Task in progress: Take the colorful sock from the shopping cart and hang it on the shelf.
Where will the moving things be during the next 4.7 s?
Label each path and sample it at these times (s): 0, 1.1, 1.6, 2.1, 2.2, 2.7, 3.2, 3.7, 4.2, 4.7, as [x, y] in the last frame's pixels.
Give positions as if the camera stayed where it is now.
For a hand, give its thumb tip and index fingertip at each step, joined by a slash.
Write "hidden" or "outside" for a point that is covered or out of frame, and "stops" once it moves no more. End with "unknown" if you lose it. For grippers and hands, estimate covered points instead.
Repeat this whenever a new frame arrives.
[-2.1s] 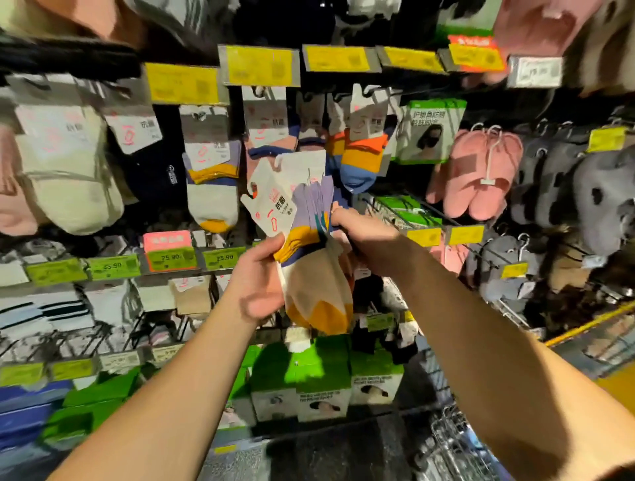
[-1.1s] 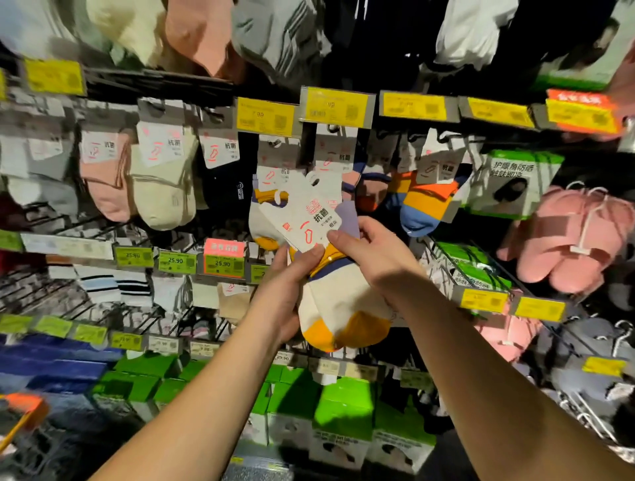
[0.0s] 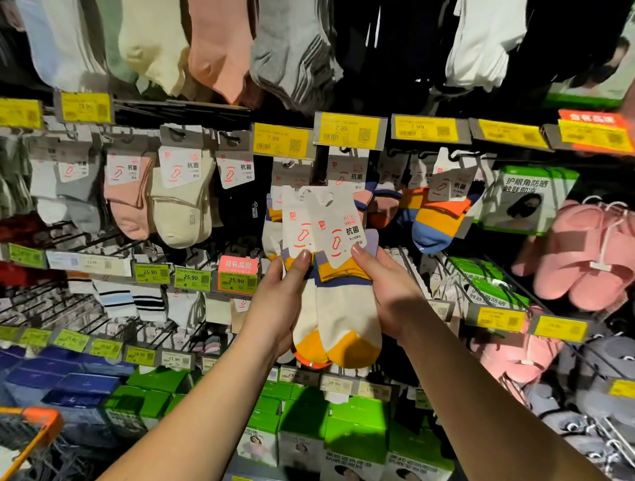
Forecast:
white sock pair with yellow toe: [345, 288] [290, 229] [285, 237] [285, 221] [283, 223] [259, 216] [259, 216] hidden hidden hidden
white sock pair with yellow toe: [304, 293] [214, 275] [207, 276] [207, 279] [202, 281] [199, 299] [205, 296] [272, 260] [289, 239] [287, 222]
white sock pair with yellow toe: hidden hidden hidden hidden hidden hidden hidden [184, 282] [186, 277] [196, 278]
left hand: [306, 252]/[308, 247] [183, 240]/[196, 237] [178, 243]/[192, 238] [181, 246]/[197, 240] [178, 247]/[195, 241] [188, 266]/[202, 258] [162, 256]/[182, 254] [155, 255]/[173, 251] [152, 251]/[172, 244] [164, 249]/[182, 245]
right hand: [352, 250]/[341, 240] [298, 203]/[300, 197] [298, 206]/[300, 202] [297, 193]/[314, 217] [293, 197]/[317, 217] [203, 244]/[213, 260] [226, 263]/[222, 247] [287, 223]/[285, 213] [291, 195]/[303, 197] [296, 192]/[318, 207]

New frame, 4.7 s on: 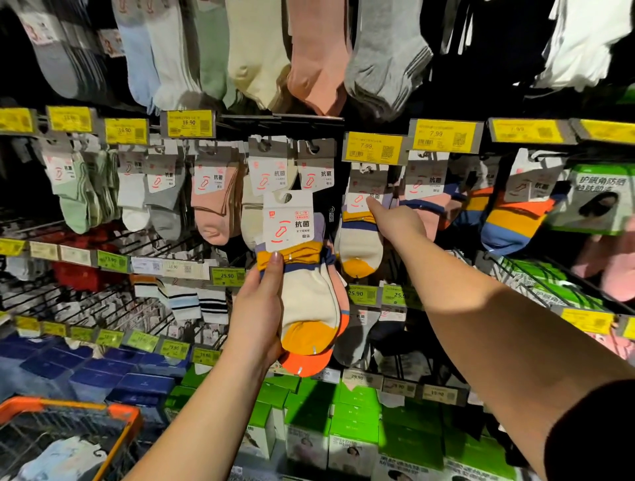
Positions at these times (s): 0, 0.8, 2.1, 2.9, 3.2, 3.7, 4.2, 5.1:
white sock pair with yellow toe: [302, 280] [325, 295] [367, 239] [373, 218] stops
pink sock pair with orange toe: hidden hidden [307, 289] [355, 290] [409, 294] [470, 283] [489, 219] [468, 206]
pink sock pair with orange toe: hidden hidden hidden hidden hidden [432, 266] [452, 288] [455, 287]
left hand: [278, 253]/[288, 249] [303, 269]/[313, 264] [285, 259]/[289, 263] [336, 270]/[336, 270] [388, 275]/[374, 264] [431, 265]/[409, 251] [423, 250]/[410, 235] [429, 248]/[413, 232]
right hand: [373, 196]/[389, 210] [341, 252]/[337, 261] [376, 199]/[379, 207] [400, 233]/[389, 250] [421, 251]/[416, 261] [482, 257]/[469, 254] [515, 198]/[513, 193] [484, 196]/[481, 218]

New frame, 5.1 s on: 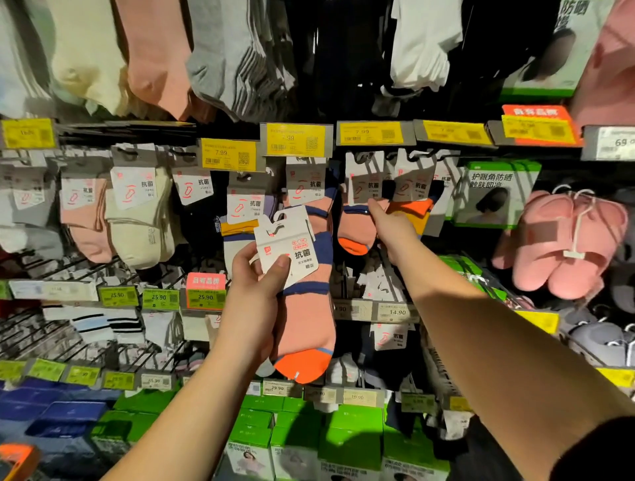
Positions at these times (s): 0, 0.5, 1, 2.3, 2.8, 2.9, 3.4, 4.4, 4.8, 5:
pink sock pair with orange toe: [302, 300] [312, 304] [318, 310] [356, 210] [361, 204] [361, 204] hidden hidden hidden hidden
pink sock pair with orange toe: hidden hidden hidden [304, 278] [318, 278] [322, 279] [351, 261] [361, 215] stops
left hand: [283, 258]/[269, 242] [298, 269]/[284, 249] [292, 265]/[293, 244] [292, 263]/[283, 246] [306, 263]/[298, 249] [310, 263]/[303, 250] [342, 243]/[334, 223] [351, 223]/[348, 208] [368, 280]/[371, 273] [430, 365]/[440, 371]
right hand: [369, 198]/[376, 220] [343, 263]/[331, 275] [333, 280]/[324, 274] [373, 193]/[375, 212] [379, 224]/[372, 242] [369, 233]/[357, 246] [364, 243]/[360, 241] [376, 193]/[380, 218] [399, 277]/[406, 282] [467, 402]/[466, 406]

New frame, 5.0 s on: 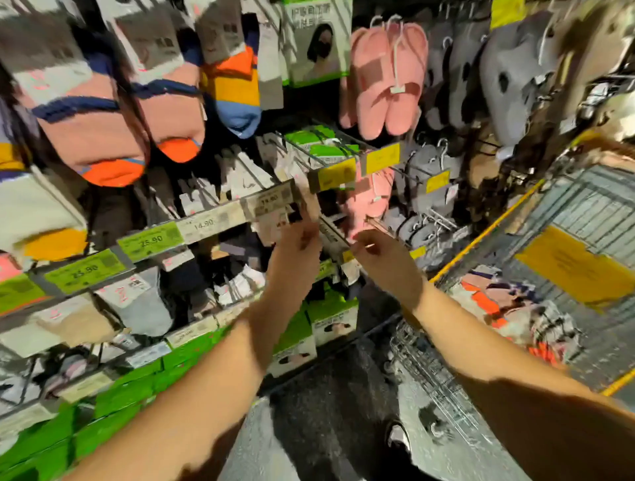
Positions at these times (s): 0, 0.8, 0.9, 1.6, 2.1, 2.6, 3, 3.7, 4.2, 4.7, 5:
pink sock pair with orange toe: hidden hidden hidden hidden hidden hidden hidden hidden [476, 219] [305, 208] [226, 144]
pink sock pair with orange toe: hidden hidden hidden [491, 284] [495, 289] [508, 290] [503, 288] [506, 259] [397, 224] [184, 231] [66, 229]
left hand: [317, 235]/[326, 235] [486, 299]/[484, 305] [490, 295]/[490, 298] [488, 277]/[480, 281] [499, 294]/[490, 289] [515, 291]/[503, 290] [518, 292]/[517, 298] [531, 258]/[537, 262] [438, 230]/[436, 223] [213, 226]/[223, 213] [86, 260]/[136, 207]
right hand: [355, 249]/[355, 253] [519, 328]/[526, 327] [513, 307]/[523, 321] [528, 304]/[519, 311] [510, 283]/[507, 296] [517, 292]/[512, 301] [519, 290]/[514, 300] [534, 254]/[519, 266] [451, 214]/[443, 213] [305, 179]/[297, 170] [231, 111]/[213, 99]

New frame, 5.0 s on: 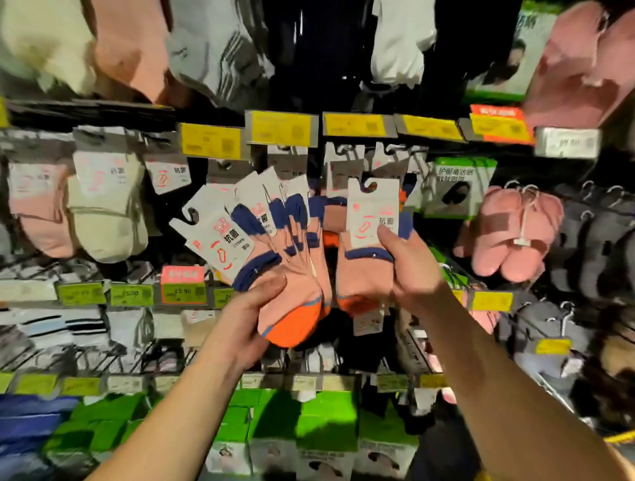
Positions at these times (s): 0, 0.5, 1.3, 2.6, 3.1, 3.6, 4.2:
pink sock pair with orange toe: [367, 250] [347, 207] [340, 201] hidden hidden hidden hidden
pink sock pair with orange toe: hidden hidden hidden [355, 207] [352, 203] [375, 191] [375, 191]
pink sock pair with orange toe: [263, 273] [256, 256] [260, 262] [273, 250] [286, 248] [293, 257] [300, 255]
left hand: [287, 302]/[302, 274] [287, 273]/[295, 249] [299, 280]/[302, 255] [316, 259]/[308, 240] [332, 259]/[324, 237] [329, 270]/[329, 254] [325, 268]/[320, 244]
right hand: [379, 231]/[369, 219] [357, 182]/[350, 180] [350, 199]/[361, 221] [357, 178]/[349, 188] [350, 185]/[348, 216] [353, 237]/[340, 246] [339, 248]/[339, 247]

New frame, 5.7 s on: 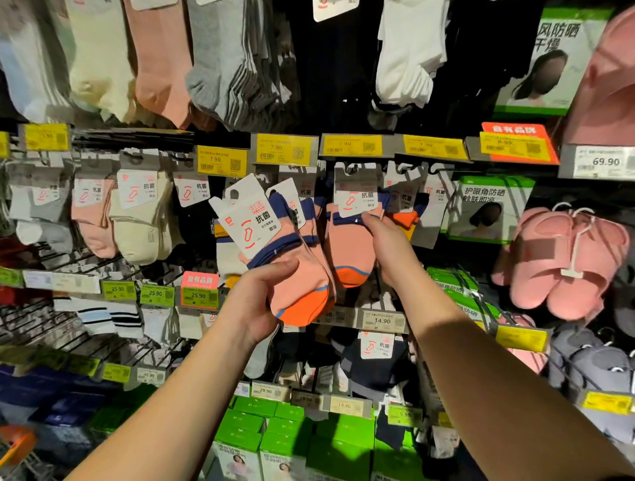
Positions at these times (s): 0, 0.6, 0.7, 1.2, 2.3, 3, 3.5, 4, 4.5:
pink sock pair with orange toe: [308, 233] [310, 239] [309, 243] [338, 261] [351, 229] [348, 221] [352, 215] hidden hidden
pink sock pair with orange toe: [278, 253] [278, 257] [279, 261] [303, 275] [286, 259] [292, 260] [307, 265] [348, 237] [347, 226]
left hand: [299, 266]/[297, 252] [299, 272]/[301, 252] [298, 274]/[300, 255] [320, 295]/[321, 270] [301, 275]/[300, 253] [307, 270]/[306, 253] [318, 280]/[320, 260] [340, 276]/[343, 259] [336, 270]/[335, 261]
right hand: [362, 214]/[358, 214] [355, 214]/[362, 241] [358, 229]/[366, 253] [333, 262]/[322, 256] [365, 217]/[358, 211] [359, 209]/[364, 235] [339, 237]/[326, 249] [361, 211]/[357, 212] [358, 200]/[359, 212]

